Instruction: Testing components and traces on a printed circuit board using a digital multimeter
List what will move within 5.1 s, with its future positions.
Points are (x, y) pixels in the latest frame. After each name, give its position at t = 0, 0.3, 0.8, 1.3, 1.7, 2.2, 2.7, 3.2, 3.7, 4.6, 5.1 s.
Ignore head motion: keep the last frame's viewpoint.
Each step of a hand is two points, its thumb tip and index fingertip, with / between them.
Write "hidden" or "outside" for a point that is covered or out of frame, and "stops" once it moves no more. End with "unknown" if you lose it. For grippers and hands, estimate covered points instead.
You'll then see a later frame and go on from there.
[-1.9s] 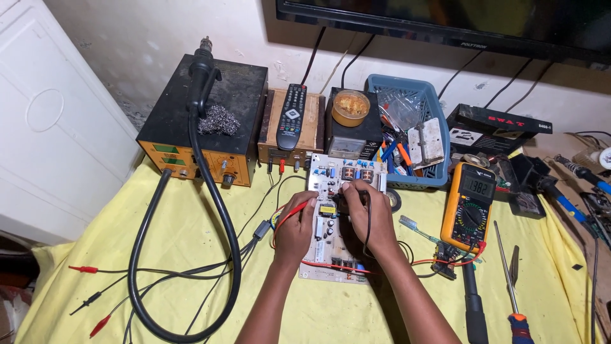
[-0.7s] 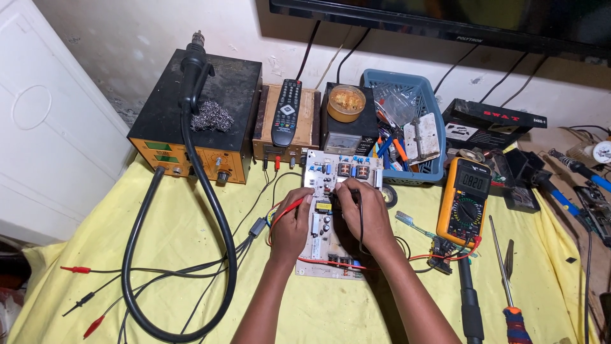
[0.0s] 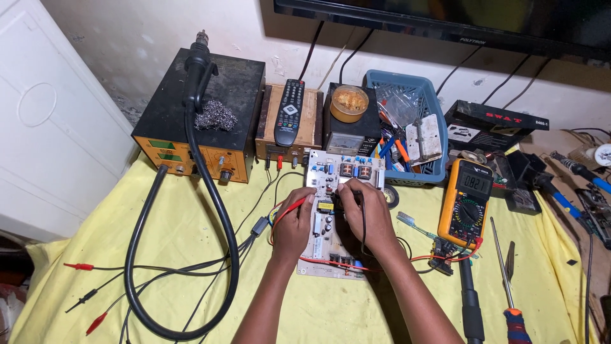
black multimeter probe: (350, 193) (348, 192) (345, 190) (345, 191) (356, 189) (403, 198) (384, 210) (382, 209) (380, 209) (356, 167) (345, 167)
right hand: (342, 184)/(340, 199) (341, 183)/(334, 197) (336, 183)/(334, 196) (336, 183)/(334, 198) (342, 180)/(336, 185) (398, 189)/(386, 186) (378, 205)/(369, 211) (376, 203)/(366, 211) (373, 202)/(365, 211) (345, 162)/(348, 173) (335, 162)/(343, 173)

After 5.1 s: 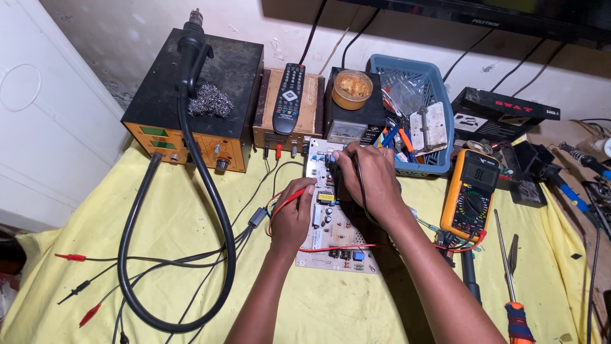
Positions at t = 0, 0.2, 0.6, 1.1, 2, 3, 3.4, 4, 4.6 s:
black multimeter probe: (347, 158) (339, 158) (339, 157) (357, 150) stops
right hand: (337, 152)/(345, 164) (332, 155)/(340, 164) (333, 155)/(340, 163) (350, 145)/(353, 158) stops

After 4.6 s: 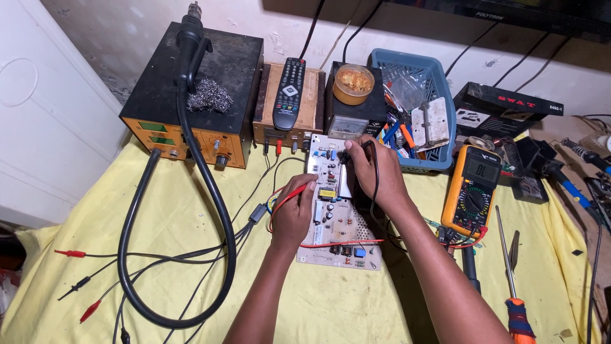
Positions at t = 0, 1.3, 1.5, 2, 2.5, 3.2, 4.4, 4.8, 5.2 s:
black multimeter probe: (359, 148) (343, 145) (347, 143) (372, 250) (353, 282) (364, 248) (364, 251) (364, 252) (354, 257)
right hand: (353, 143)/(352, 156) (332, 139)/(329, 141) (336, 139)/(331, 139) (375, 247)/(363, 245) (348, 286)/(343, 273) (368, 248)/(358, 244) (367, 250)/(357, 246) (366, 254)/(357, 247) (350, 260)/(347, 254)

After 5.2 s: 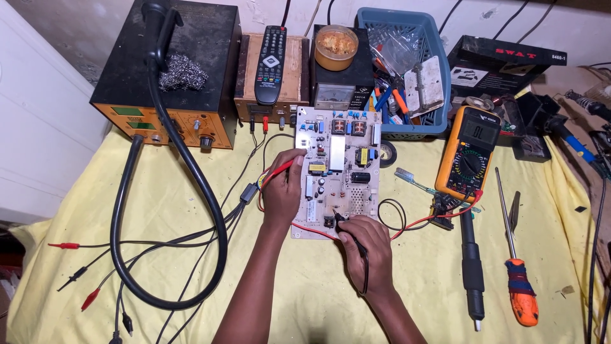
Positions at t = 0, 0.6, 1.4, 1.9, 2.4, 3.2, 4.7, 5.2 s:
black multimeter probe: (347, 230) (348, 222) (346, 228) (345, 229) (345, 228) (356, 225) (397, 210) (382, 208)
right hand: (344, 234)/(341, 228) (343, 230)/(339, 223) (340, 233)/(337, 226) (336, 234)/(335, 228) (338, 234)/(335, 227) (353, 228)/(348, 222) (397, 221)/(398, 203) (383, 223)/(383, 204)

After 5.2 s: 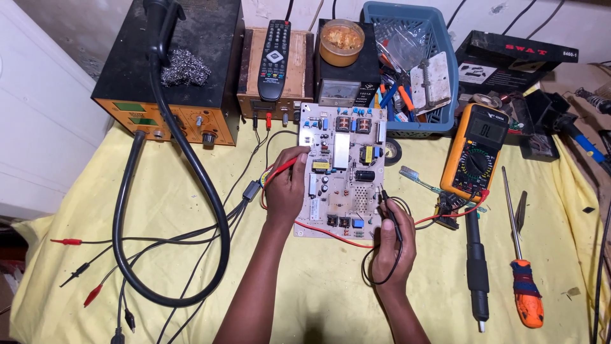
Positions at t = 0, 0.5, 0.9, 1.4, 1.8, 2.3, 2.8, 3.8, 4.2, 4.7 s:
black multimeter probe: (388, 206) (370, 211) (371, 208) (373, 209) (385, 211) (401, 203) (394, 181) (389, 184) stops
right hand: (388, 222)/(389, 203) (372, 225)/(369, 208) (372, 224)/(369, 208) (374, 223)/(371, 208) (386, 221)/(385, 210) (403, 206)/(400, 196) (398, 177)/(391, 170) (393, 181)/(387, 174) (392, 183)/(385, 176) (391, 186)/(385, 177)

